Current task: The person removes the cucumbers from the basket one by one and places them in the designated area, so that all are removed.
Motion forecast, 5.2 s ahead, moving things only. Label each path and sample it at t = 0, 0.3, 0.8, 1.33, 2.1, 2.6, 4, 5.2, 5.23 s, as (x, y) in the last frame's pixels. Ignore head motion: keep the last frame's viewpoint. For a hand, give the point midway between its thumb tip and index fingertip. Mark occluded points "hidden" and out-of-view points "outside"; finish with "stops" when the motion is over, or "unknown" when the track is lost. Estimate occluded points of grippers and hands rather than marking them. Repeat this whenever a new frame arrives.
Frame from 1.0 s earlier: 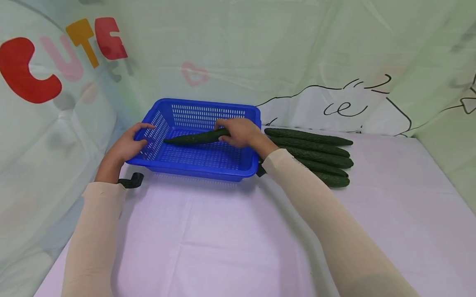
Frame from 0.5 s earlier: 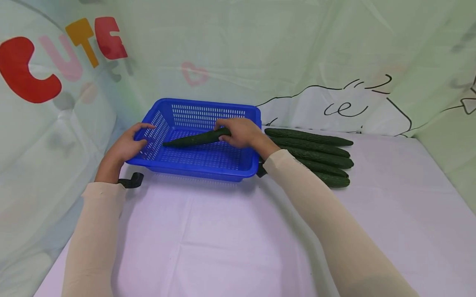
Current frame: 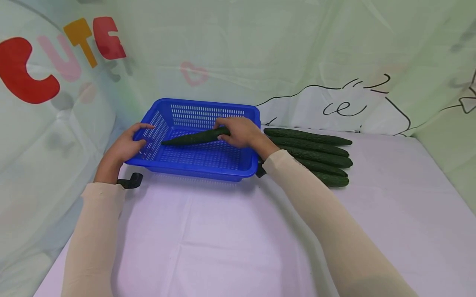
long dark green cucumber: (196, 139) (196, 137) (196, 134) (197, 131) (199, 120) (205, 120) (250, 146) (311, 173) (313, 173)
right hand: (227, 134) (227, 133) (227, 131) (228, 129) (232, 121) (240, 123) (291, 151) (355, 182) (357, 182)

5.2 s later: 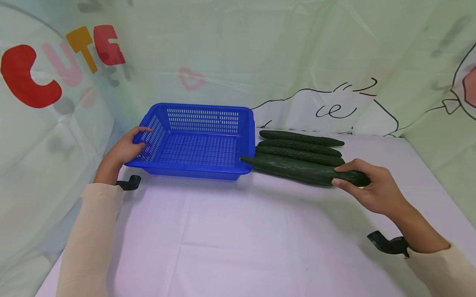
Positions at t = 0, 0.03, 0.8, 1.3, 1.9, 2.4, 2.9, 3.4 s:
long dark green cucumber: (305, 172) (307, 172) (317, 179) (305, 183) (297, 181) stops
right hand: (346, 179) (348, 179) (358, 185) (341, 186) (331, 184) (329, 186) stops

